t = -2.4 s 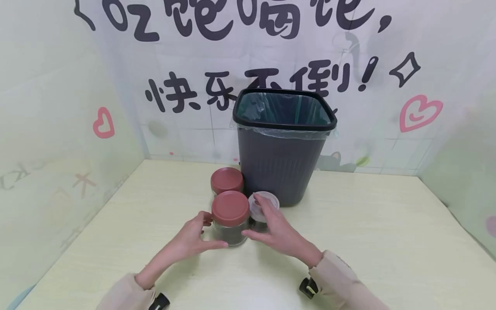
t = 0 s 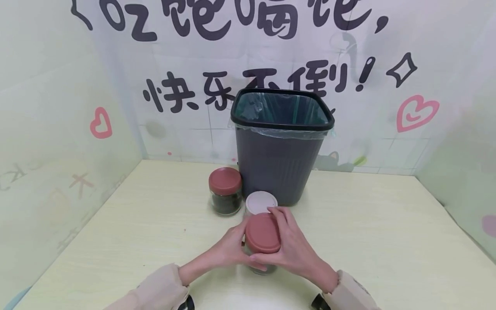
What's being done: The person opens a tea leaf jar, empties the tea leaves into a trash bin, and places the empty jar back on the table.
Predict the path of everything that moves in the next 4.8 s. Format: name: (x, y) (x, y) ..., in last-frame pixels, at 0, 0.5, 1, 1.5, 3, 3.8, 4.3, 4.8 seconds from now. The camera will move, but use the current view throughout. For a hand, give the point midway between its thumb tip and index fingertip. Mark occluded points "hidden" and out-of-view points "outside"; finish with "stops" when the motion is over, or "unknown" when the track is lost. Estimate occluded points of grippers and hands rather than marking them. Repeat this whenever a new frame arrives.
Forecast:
right hand: (251, 230) (256, 230) (259, 229) (259, 229) (261, 229) (262, 228) (266, 225) (260, 231)

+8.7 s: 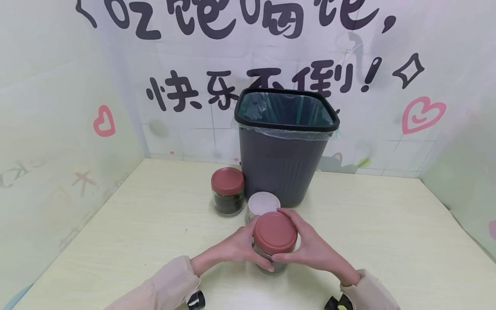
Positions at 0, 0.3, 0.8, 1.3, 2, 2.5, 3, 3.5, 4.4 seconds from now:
clear glass tea jar: (272, 255) (273, 255) (273, 254) (274, 247) (274, 245) (274, 246) (274, 246) (275, 246) (233, 217)
red jar lid: (275, 232) (275, 231) (276, 230) (294, 215) (313, 208) (311, 210) (311, 211) stops
left hand: (266, 243) (266, 242) (266, 240) (266, 242) (266, 243) (265, 243) (264, 245) (266, 246) (231, 215)
right hand: (267, 232) (268, 231) (269, 228) (286, 214) (307, 208) (306, 211) (304, 215) (303, 211) (332, 157)

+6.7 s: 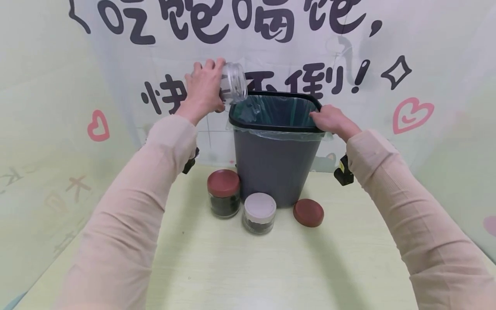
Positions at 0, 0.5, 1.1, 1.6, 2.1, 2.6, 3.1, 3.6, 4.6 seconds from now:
clear glass tea jar: (225, 84) (229, 80) (236, 79) (239, 79) (244, 79) (247, 77) (249, 77) (252, 79) (259, 87)
left hand: (217, 85) (222, 80) (231, 76) (238, 77) (242, 79) (246, 78) (250, 77) (253, 80) (258, 90)

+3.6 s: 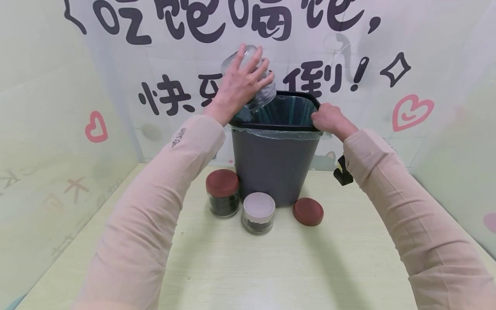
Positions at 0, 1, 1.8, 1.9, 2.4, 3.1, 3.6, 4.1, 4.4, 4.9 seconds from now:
clear glass tea jar: (250, 77) (256, 86) (262, 97) (260, 97) (259, 97) (258, 92) (262, 92) (263, 91) (260, 91) (257, 87)
left hand: (250, 79) (256, 89) (264, 102) (263, 100) (262, 100) (252, 94) (254, 93) (260, 94) (257, 96) (253, 83)

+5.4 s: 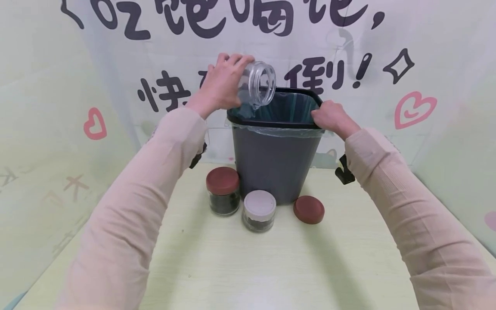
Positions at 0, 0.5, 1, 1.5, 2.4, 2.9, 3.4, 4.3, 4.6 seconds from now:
clear glass tea jar: (248, 83) (224, 69) (197, 88) (197, 126) (244, 206) (275, 231) (292, 231) (303, 222) (305, 218)
left hand: (241, 80) (216, 71) (191, 88) (191, 126) (239, 203) (267, 230) (285, 231) (292, 224) (293, 221)

